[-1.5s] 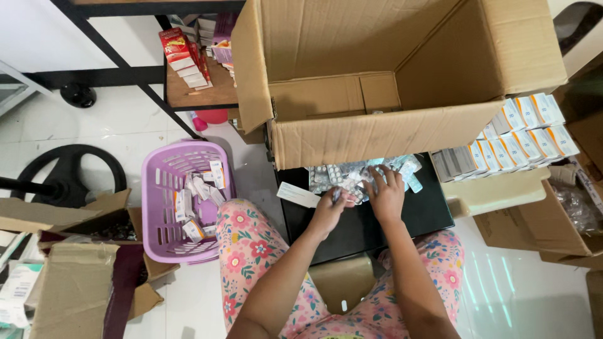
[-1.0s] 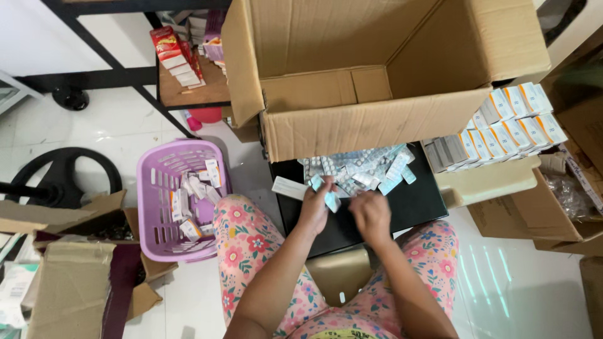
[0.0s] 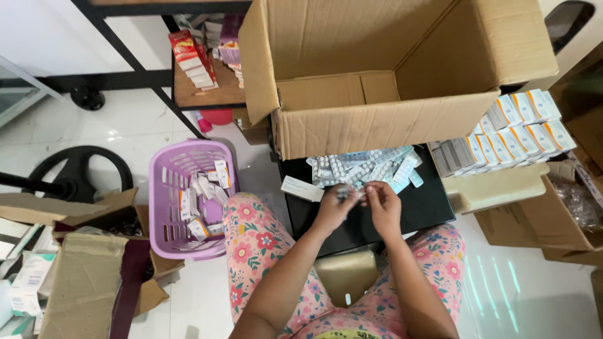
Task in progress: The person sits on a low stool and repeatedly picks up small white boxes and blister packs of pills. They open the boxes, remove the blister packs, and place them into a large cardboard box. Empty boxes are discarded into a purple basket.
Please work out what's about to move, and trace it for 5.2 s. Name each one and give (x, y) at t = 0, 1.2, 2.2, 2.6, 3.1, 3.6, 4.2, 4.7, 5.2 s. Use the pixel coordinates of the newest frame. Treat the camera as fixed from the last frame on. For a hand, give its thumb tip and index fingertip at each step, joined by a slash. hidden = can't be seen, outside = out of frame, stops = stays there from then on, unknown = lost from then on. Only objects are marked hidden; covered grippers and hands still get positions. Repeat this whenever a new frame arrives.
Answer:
stack of silver blister packs: (345, 194) (331, 191) (331, 197) (326, 193) (330, 197) (328, 197) (351, 212) (340, 205) (334, 198)
left hand: (356, 194)/(352, 192) (338, 190)/(340, 185) (343, 189)/(341, 186) (335, 186)/(329, 175) (342, 188)/(329, 178) (341, 190)/(328, 180) (362, 208)/(365, 201) (352, 199)/(349, 192) (340, 187)/(337, 179)
right hand: (367, 188)/(365, 186) (362, 168)/(362, 162) (349, 204)/(350, 199) (361, 188)/(362, 182) (346, 206)/(343, 201) (379, 183)/(382, 181) (370, 198)/(368, 194) (400, 185)/(408, 183) (340, 216)/(347, 192)

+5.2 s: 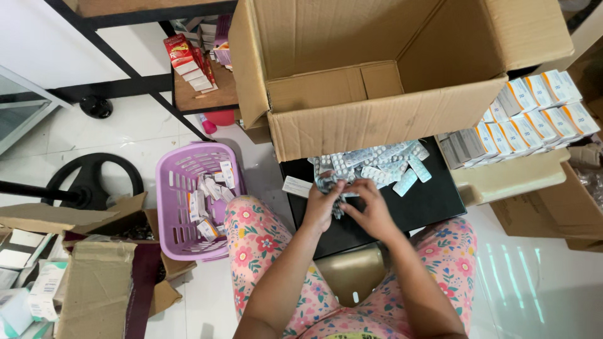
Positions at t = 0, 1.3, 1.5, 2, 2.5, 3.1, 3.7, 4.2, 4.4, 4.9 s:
stack of silver blister packs: (333, 193) (337, 199) (336, 198) (343, 199) (344, 202) (344, 201) (341, 196) stops
left hand: (339, 182)/(336, 173) (344, 191)/(345, 189) (343, 192)/(343, 187) (352, 195)/(351, 186) (355, 201)/(355, 189) (355, 199)/(351, 190) (350, 192)/(346, 185) stops
right hand: (339, 211)/(345, 186) (413, 172)/(421, 164) (416, 182)/(427, 175) (374, 202)/(375, 193) (357, 214)/(361, 186) (354, 218)/(360, 181) (359, 200)/(359, 195) (355, 200)/(356, 195) stops

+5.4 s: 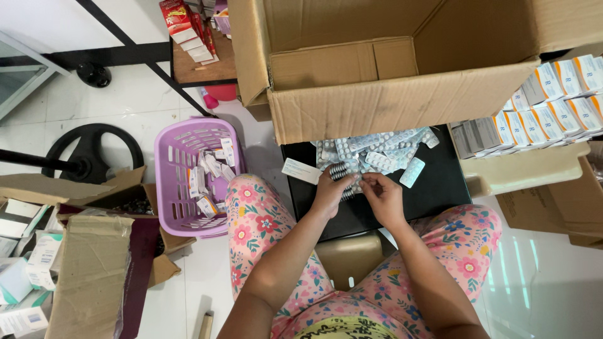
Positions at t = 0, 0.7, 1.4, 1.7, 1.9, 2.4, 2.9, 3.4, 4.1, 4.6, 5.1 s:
stack of silver blister packs: (345, 180) (345, 179) (344, 179) (346, 179) (347, 180) (348, 177) (347, 177) (347, 177) (347, 179) (349, 186) (356, 198)
left hand: (355, 176)/(350, 168) (353, 175)/(349, 169) (353, 173)/(349, 167) (354, 175)/(350, 168) (355, 175)/(351, 168) (353, 173)/(349, 168) (351, 173)/(348, 167) (351, 170)/(349, 166) (353, 174)/(350, 164) (355, 179)/(360, 173) (368, 197)/(368, 191)
right hand: (362, 183)/(363, 176) (363, 184)/(363, 177) (357, 188)/(364, 169) (353, 191)/(361, 169) (355, 190)/(363, 168) (358, 187)/(365, 164) (346, 195)/(360, 165) (349, 195)/(361, 166) (344, 202)/(360, 172) (351, 215)/(371, 165) (350, 226)/(360, 170)

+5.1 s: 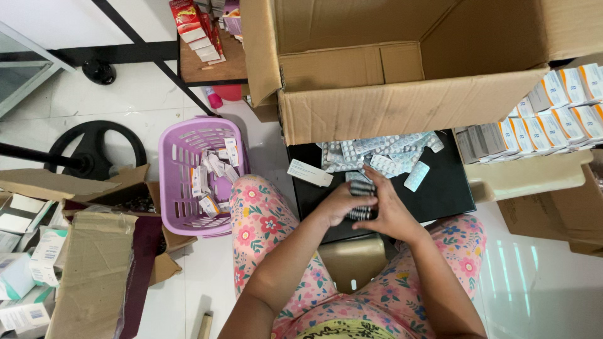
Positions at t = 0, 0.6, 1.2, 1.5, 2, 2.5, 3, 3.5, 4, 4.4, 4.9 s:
stack of silver blister packs: (361, 200) (359, 196) (370, 185) (396, 181) (354, 187) (347, 192) (353, 196) (355, 195) (358, 197) (343, 192) (333, 191)
small white medicine box: (309, 173) (309, 173) (309, 173) (309, 173) (316, 175) (326, 182) (327, 183) (336, 184) (353, 190) (341, 186) (331, 188)
left hand: (373, 199)/(373, 193) (370, 190)/(371, 190) (368, 182)/(372, 179) (342, 188)/(332, 160) (325, 177)/(327, 170) (334, 184)/(339, 176) (343, 188)/(343, 181) (353, 194)/(354, 186) (355, 200)/(359, 188) (326, 181)/(341, 182) (320, 179)/(333, 179)
right hand: (354, 227)/(367, 172) (353, 221)/(375, 172) (368, 196)/(382, 179) (403, 190)/(394, 185) (364, 193)/(354, 193) (357, 196)/(349, 197) (353, 201)/(347, 194) (349, 198)/(352, 190) (363, 200)/(372, 184) (346, 220)/(358, 194) (353, 214)/(360, 191)

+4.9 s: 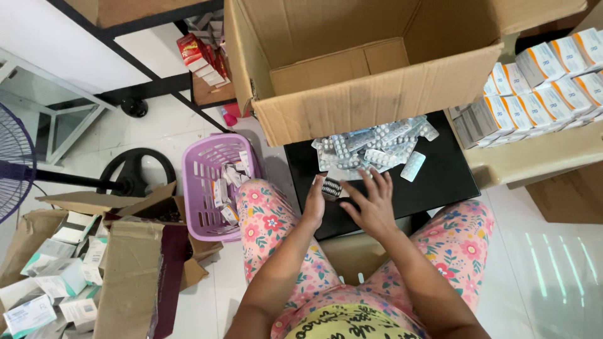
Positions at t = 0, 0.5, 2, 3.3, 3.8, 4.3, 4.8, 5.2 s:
small white medicine box: (330, 186) (334, 182) (370, 179) (504, 77) hidden hidden hidden hidden
large open cardboard box: (367, 47) (367, 47) (367, 47) (367, 47) (367, 47) (388, 74) (387, 102) (385, 102)
loose bunch of silver blister packs: hidden hidden hidden hidden hidden (362, 117) (356, 102) (351, 111)
left hand: (317, 177)/(331, 177) (317, 176)/(328, 174) (368, 178)/(368, 163) (500, 81)/(520, 48) (452, 125)/(474, 90) (362, 159)/(352, 140) (349, 181)/(354, 170) (352, 182)/(355, 173)
right hand: (343, 205)/(347, 182) (343, 206)/(345, 188) (372, 180)/(379, 166) (512, 154)/(522, 154) (498, 150)/(507, 149) (489, 158)/(500, 153) (378, 97)/(385, 58) (354, 110)/(378, 83)

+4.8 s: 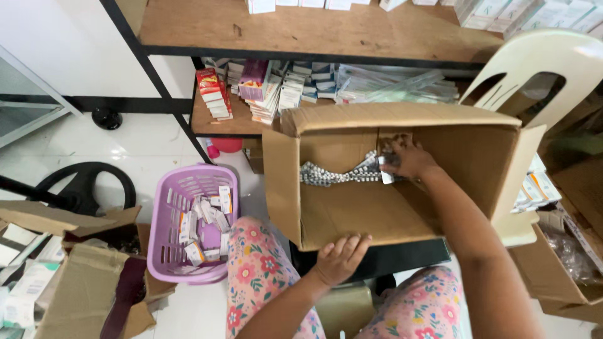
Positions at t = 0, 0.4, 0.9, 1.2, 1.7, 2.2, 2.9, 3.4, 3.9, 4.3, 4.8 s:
large open cardboard box: (396, 177) (392, 176) (398, 179) (400, 180) (401, 178) (396, 154) (390, 122) stops
loose bunch of silver blister packs: (363, 169) (352, 175) (323, 176) (323, 177) (325, 174) (377, 149) (495, 220) (384, 208) (371, 200) (367, 200) (377, 207)
left hand: (361, 246)/(368, 236) (363, 247)/(367, 239) (362, 248)/(367, 242) (360, 249)/(365, 243) (359, 249)/(365, 244) (358, 230)/(364, 219) (378, 170)/(371, 150) (347, 211)/(329, 194) (357, 214)/(343, 192) (351, 209)/(337, 191) (351, 209)/(337, 191)
right hand: (381, 170)/(390, 138) (355, 175)/(375, 155) (311, 187)/(313, 164) (324, 188)/(316, 166) (330, 184)/(318, 168) (383, 164)/(383, 145) (477, 228)/(492, 217) (376, 208)/(381, 202) (375, 179)/(364, 178) (379, 188)/(370, 184) (379, 217)/(381, 210)

